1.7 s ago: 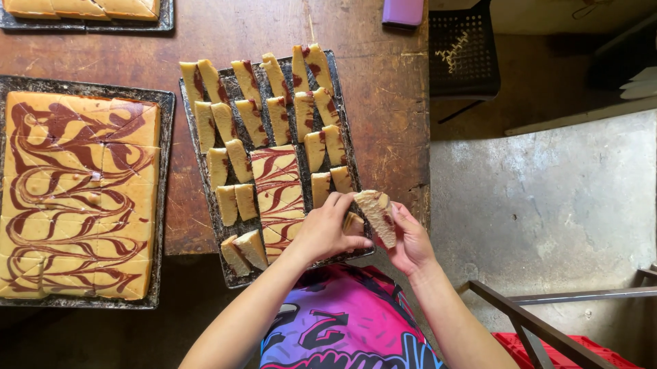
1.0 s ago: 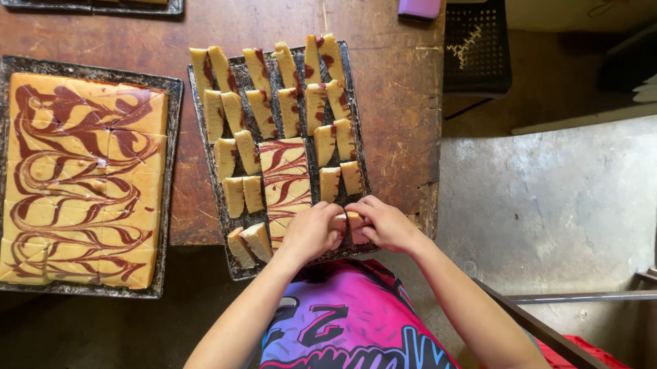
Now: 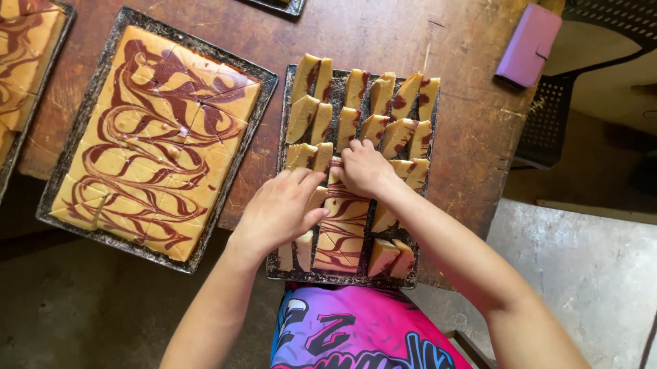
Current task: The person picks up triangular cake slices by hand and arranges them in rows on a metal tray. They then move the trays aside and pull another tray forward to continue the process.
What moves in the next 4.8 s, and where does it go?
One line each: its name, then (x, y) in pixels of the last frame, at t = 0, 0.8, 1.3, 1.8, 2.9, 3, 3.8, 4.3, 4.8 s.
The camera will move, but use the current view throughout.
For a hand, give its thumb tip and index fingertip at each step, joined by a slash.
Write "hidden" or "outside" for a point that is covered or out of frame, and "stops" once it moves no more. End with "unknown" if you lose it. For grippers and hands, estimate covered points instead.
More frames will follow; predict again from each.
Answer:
triangular cake slice: (339, 170) (369, 171) (370, 181) (375, 180) stops
triangular cake slice: hidden (353, 195) (351, 182) (348, 168) (347, 180) stops
triangular cake slice: hidden hidden hidden (338, 209) (365, 215) (366, 216) (377, 238) stops
triangular cake slice: hidden hidden hidden hidden (351, 216) (346, 214) (349, 235) stops
triangular cake slice: hidden hidden hidden hidden (340, 244) (340, 244) (340, 257) (340, 268) (383, 242)
triangular cake slice: hidden hidden hidden hidden (337, 261) (337, 261) (337, 261) (340, 274) (353, 251)
left hand: (325, 213)/(321, 174) (338, 204)/(347, 189) (360, 176)/(349, 157) (337, 169)/(343, 154) (352, 217)/(363, 194) (350, 217)/(352, 196) (340, 303)/(343, 277) (353, 288)/(346, 278) (346, 270)/(333, 267)
right hand: (333, 170)/(348, 160) (369, 184)/(369, 157) (370, 180)/(374, 158) (330, 210)/(341, 197) (367, 218)/(370, 202) (365, 217)/(367, 200) (344, 251)/(331, 237) (337, 251)/(336, 236) (385, 227)/(384, 217)

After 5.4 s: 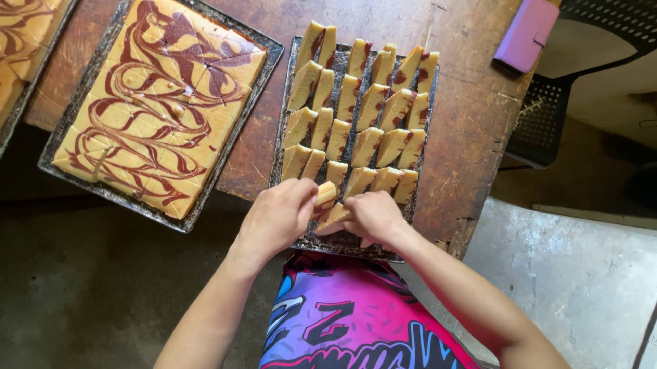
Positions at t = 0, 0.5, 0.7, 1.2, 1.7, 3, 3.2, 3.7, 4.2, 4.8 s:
metal tray of cake slices: (352, 146) (352, 146) (352, 146) (352, 146) (352, 146) (382, 40) (396, 6) outside outside outside
triangular cake slice: (335, 219) (345, 226) outside stops
triangular cake slice: (323, 196) (319, 226) (318, 225) outside stops
left hand: (313, 197)/(312, 191) (324, 217)/(323, 211) (322, 221)/(323, 210) (300, 266)/(297, 259) (284, 245)/(283, 233) (299, 142)/(297, 149) (302, 109)/(301, 118) (329, 37)/(325, 52) (339, 11)/(335, 26) outside/(339, 15)
right hand: (342, 225)/(353, 213) (353, 228)/(352, 208) (365, 232)/(360, 204) (365, 276)/(361, 264) (366, 257)/(368, 246) (393, 176)/(382, 178) (399, 145)/(387, 147) (421, 85)/(409, 87) (431, 53)/(420, 56) (435, 38)/(425, 43)

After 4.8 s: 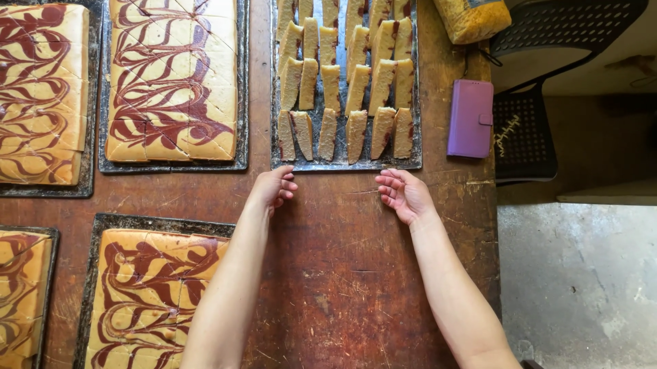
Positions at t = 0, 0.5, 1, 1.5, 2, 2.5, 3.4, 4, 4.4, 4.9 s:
metal tray with marble cake: (156, 305) (156, 305) (196, 311) (217, 302) (313, 309) (374, 306) (381, 273) (371, 289) (361, 282) (361, 282)
triangular cake slice: hidden hidden hidden hidden hidden hidden hidden hidden (296, 204) (308, 192)
left hand: (290, 167)/(292, 176) (169, 258)/(164, 246) (96, 337)/(84, 340) (134, 329)/(117, 327) (237, 327)/(222, 315) (292, 310)/(285, 304) (297, 286)/(290, 285) (283, 268)/(273, 260) (293, 199)/(287, 191) (305, 197)/(289, 171)
right hand: (393, 169)/(386, 172) (326, 304)/(321, 301) outside outside outside outside outside outside/(432, 363) (296, 204)/(298, 181) (303, 166)/(303, 162)

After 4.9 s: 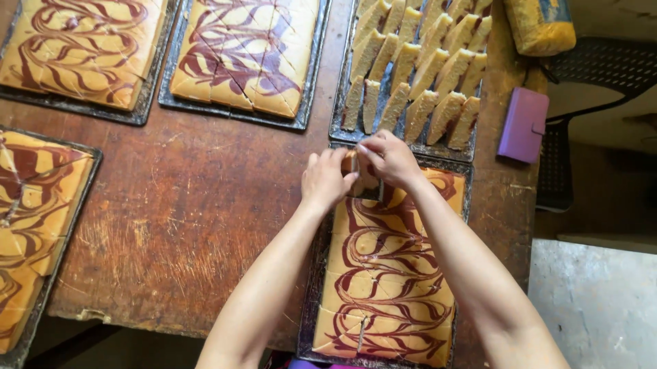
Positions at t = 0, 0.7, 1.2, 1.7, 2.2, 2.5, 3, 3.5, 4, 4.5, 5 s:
triangular cake slice: (351, 170) (349, 178) (335, 160) (352, 154) (353, 163) stops
triangular cake slice: hidden hidden hidden hidden hidden (360, 217) (373, 205) (364, 208) (371, 220) stops
left hand: (355, 176)/(345, 150) (347, 174)/(337, 162) (335, 178)/(326, 164) (352, 170)/(347, 133) (343, 216)/(337, 200) (350, 219)/(339, 189) (330, 225)/(325, 216) (349, 207)/(340, 178) (319, 226)/(322, 211) (351, 268)/(339, 236) (336, 272)/(330, 260)
right hand: (363, 147)/(361, 144) (367, 151)/(369, 147) (368, 171)/(373, 143) (363, 169)/(372, 142) (347, 213)/(354, 197) (350, 210)/(348, 194) (369, 203)/(372, 184) (363, 204)/(370, 178) (340, 252)/(353, 238) (363, 247)/(360, 234) (372, 243)/(367, 224)

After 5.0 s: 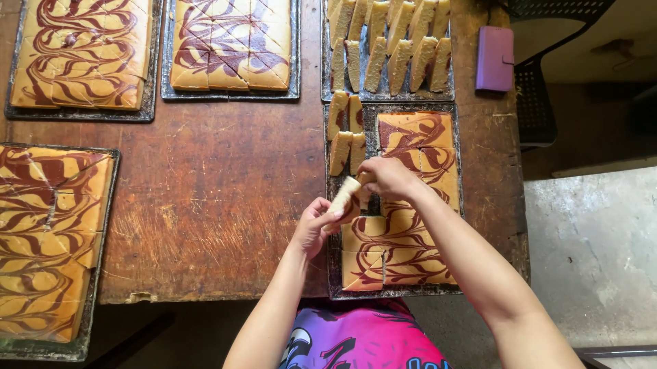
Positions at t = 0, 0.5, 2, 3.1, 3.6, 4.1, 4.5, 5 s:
triangular cake slice: hidden (356, 239) (351, 226) (350, 219) stops
triangular cake slice: hidden hidden (368, 280) (383, 278) (359, 270) (341, 271) (328, 271) (328, 271)
triangular cake slice: hidden hidden (355, 267) (425, 226) (383, 264) (374, 257) (349, 269) (349, 269)
triangular cake slice: hidden hidden hidden hidden hidden hidden (389, 118) (392, 99)
left hand: (338, 213)/(332, 207) (352, 197)/(343, 174) (354, 235)/(346, 212) (373, 298)/(370, 277) (352, 277)/(365, 258) (361, 262)/(369, 237) (338, 252)/(322, 220) (358, 173)/(355, 148)
right hand: (368, 189)/(361, 173) (352, 229)/(360, 219) (369, 237)/(372, 227) (431, 231)/(432, 215) (376, 273)/(383, 256) (375, 272)/(376, 245) (385, 149)/(390, 133) (382, 100)/(383, 93)

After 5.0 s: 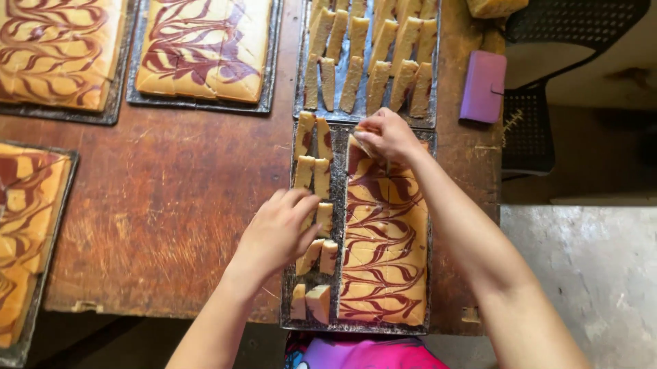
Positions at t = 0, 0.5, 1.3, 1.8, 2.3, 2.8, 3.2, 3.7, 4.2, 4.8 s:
triangular cake slice: (368, 141) (379, 138) (403, 148) stops
triangular cake slice: (357, 161) (369, 168) (357, 161) (380, 137) stops
triangular cake slice: hidden hidden (423, 164) (465, 158) (477, 151) (446, 141) stops
triangular cake slice: hidden hidden (397, 177) (404, 169) (404, 161) (410, 160) (413, 159) (423, 143) stops
triangular cake slice: hidden hidden hidden hidden (421, 200) (421, 200) (417, 198) (456, 214) (459, 204) (440, 187)
triangular cake slice: hidden hidden hidden hidden (405, 204) (405, 204) (405, 204) (421, 212) (413, 194) (424, 179)
left hand: (318, 228)/(316, 201) (366, 179)/(369, 160) (357, 141)/(361, 131) (415, 144)/(414, 138) (413, 137)/(416, 137) (410, 144)/(414, 135) (411, 137)/(423, 127) (432, 225)/(422, 207) (437, 185)/(434, 164) (436, 189)/(435, 170)
right hand: (360, 139)/(363, 131) (383, 143)/(379, 126) (416, 166)/(431, 166) (431, 167)/(446, 160) (450, 172)/(463, 180) (420, 160)/(435, 151) (421, 191)/(432, 189) (472, 224)/(466, 220) (476, 211)/(469, 204) (445, 182)/(458, 172)

